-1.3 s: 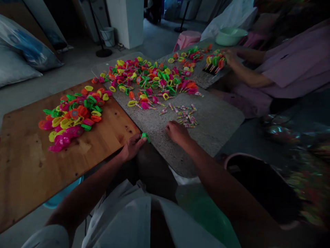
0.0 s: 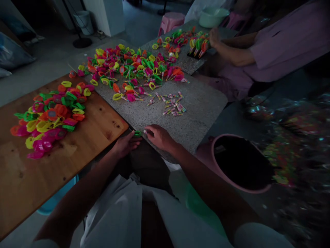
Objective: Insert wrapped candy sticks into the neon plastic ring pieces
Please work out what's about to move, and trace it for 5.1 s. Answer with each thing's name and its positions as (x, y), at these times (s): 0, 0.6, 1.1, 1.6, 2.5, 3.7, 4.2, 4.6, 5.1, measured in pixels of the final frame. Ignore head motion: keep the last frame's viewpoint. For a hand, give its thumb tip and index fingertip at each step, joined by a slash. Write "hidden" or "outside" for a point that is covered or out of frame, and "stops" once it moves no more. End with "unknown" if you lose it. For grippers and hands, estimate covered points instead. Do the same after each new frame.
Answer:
green plastic ring piece: (138, 133) (137, 134) (138, 136) (139, 135) (138, 135) (130, 115) (131, 98) stops
wrapped candy stick: (146, 132) (143, 134) (144, 133) (146, 131) (145, 133) (138, 118) (139, 100) stops
wrapped candy stick: hidden hidden hidden hidden hidden hidden (157, 115) (151, 117) (152, 119)
left hand: (135, 131)/(139, 134) (134, 133)/(139, 134) (135, 134)/(139, 136) (138, 138)/(138, 135) (140, 140)/(139, 139) (132, 120)/(131, 123) (91, 98)/(95, 95) unknown
right hand: (148, 133)/(144, 130) (145, 136)/(141, 134) (147, 134)/(142, 133) (148, 133)/(144, 131) (146, 134)/(142, 134) (164, 115)/(161, 113) (162, 115)/(159, 113) (154, 119)/(152, 118) (153, 120)/(153, 120)

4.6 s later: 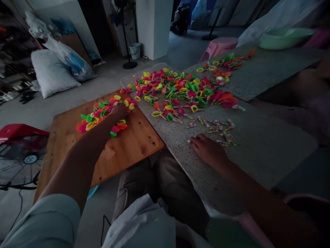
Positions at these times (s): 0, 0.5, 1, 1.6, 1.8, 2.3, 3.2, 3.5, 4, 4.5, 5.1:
orange plastic ring piece: hidden (161, 145) (175, 160) (171, 161) (172, 161) (173, 161) (174, 162) (175, 161) (167, 122) (168, 126) (168, 126)
wrapped candy stick: (190, 141) (190, 142) (179, 157) (180, 157) (179, 159) (180, 159) (181, 160) (181, 160) (177, 140) (174, 122) (174, 122)
right hand: (193, 144)/(190, 142) (192, 144)/(191, 145) (181, 161)/(178, 158) (184, 160)/(181, 158) (181, 161)/(180, 160) (182, 161)/(180, 160) (183, 162)/(180, 163) (181, 162)/(180, 164) (205, 146)/(207, 150) (198, 152)/(199, 150) (196, 154)/(196, 151)

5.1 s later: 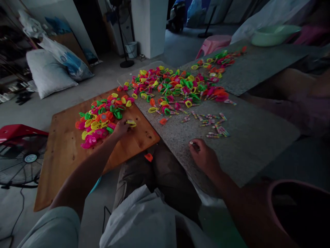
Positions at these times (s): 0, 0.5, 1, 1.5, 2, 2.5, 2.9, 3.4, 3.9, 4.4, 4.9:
yellow plastic ring piece: (131, 123) (145, 138) (173, 151) (172, 150) (176, 152) (172, 150) (172, 149) stops
wrapped candy stick: (192, 143) (188, 147) (184, 149) (182, 151) (182, 150) (184, 150) (181, 153) (178, 152) (178, 152) (178, 152) (175, 150)
left hand: (133, 124)/(132, 122) (146, 140)/(145, 139) (170, 147)/(171, 151) (168, 145)/(170, 150) (173, 150)/(172, 152) (175, 155)/(175, 155) (175, 156)/(179, 155) (175, 155)/(177, 154) (168, 155)/(171, 152) (171, 153)/(169, 155) (171, 155)/(170, 157)
right hand: (190, 145)/(191, 143) (187, 148)/(186, 146) (184, 153)/(182, 149) (182, 152)/(179, 151) (183, 152)/(179, 150) (186, 152)/(182, 150) (182, 155)/(178, 152) (179, 153)/(177, 152) (180, 156)/(177, 151) (180, 154)/(179, 154) (176, 152)/(174, 150)

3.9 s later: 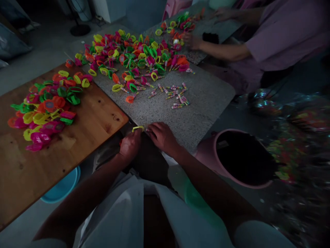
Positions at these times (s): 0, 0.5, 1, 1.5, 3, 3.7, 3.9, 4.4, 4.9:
yellow plastic ring piece: (138, 128) (137, 128) (139, 127) (139, 128) (113, 93) stops
wrapped candy stick: (147, 130) (148, 129) (145, 128) (144, 128) (121, 98) stops
orange plastic ring piece: (121, 144) (121, 144) (121, 144) (121, 144) (125, 146) (126, 143) (132, 135) (137, 131) (140, 132)
wrapped candy stick: hidden hidden hidden hidden (172, 108) (164, 120) (160, 123) (151, 126) (147, 127)
left hand: (138, 134)/(141, 131) (140, 132)/(139, 134) (141, 133)/(141, 135) (139, 134)/(141, 136) (124, 142)/(128, 142) (123, 141)/(125, 142) (130, 134)/(130, 135) (135, 133)/(138, 130) (139, 131)/(140, 129)
right hand: (148, 132)/(146, 128) (148, 130)/(149, 131) (145, 129)/(144, 128) (146, 130)/(144, 130) (174, 109)/(174, 111) (166, 122)/(164, 122) (160, 125)/(159, 124) (152, 129)/(150, 127) (149, 129)/(146, 129)

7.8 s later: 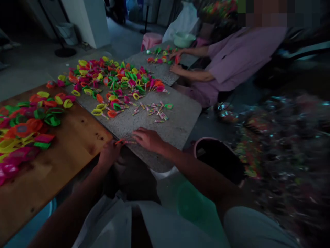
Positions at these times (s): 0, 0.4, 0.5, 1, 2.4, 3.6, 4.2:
orange plastic ring piece: (120, 142) (116, 117) (116, 113) (119, 108) stops
wrapped candy stick: (130, 143) (126, 119) (125, 116) (128, 111) stops
green plastic ring piece: (169, 106) (169, 104) (168, 105) (141, 126) (123, 144) (127, 143) (126, 141)
left hand: (121, 141)/(120, 145) (119, 117)/(118, 117) (120, 115)/(117, 115) (132, 122)/(131, 114) (119, 140)/(119, 144) (123, 142)/(125, 143) (122, 141)/(125, 143)
right hand: (139, 133)/(136, 132) (170, 105)/(170, 104) (169, 106)/(169, 106) (141, 126)/(141, 125) (130, 142)/(129, 142) (131, 143)/(130, 144) (132, 144)/(132, 145)

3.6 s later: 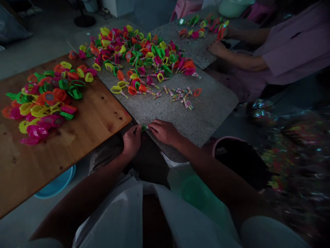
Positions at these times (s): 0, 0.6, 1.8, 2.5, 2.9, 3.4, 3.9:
green plastic ring piece: (144, 127) (144, 126) (138, 87) (146, 107) stops
wrapped candy stick: (148, 127) (147, 125) (149, 91) (153, 98) stops
orange plastic ring piece: (197, 92) (197, 92) (197, 91) (159, 123) (139, 130) (136, 131) (135, 131)
wrapped candy stick: hidden hidden hidden hidden (187, 104) (187, 104) (179, 102)
left hand: (141, 126)/(142, 127) (140, 125)/(142, 127) (136, 83)/(135, 83) (156, 127)/(160, 120) (143, 132)/(137, 131) (137, 132)/(137, 132) (139, 133)/(135, 133)
right hand: (149, 129)/(147, 129) (150, 129)/(149, 130) (200, 91)/(197, 92) (161, 127)/(158, 127) (191, 104)/(191, 105) (186, 110)/(185, 110) (179, 105)/(181, 103)

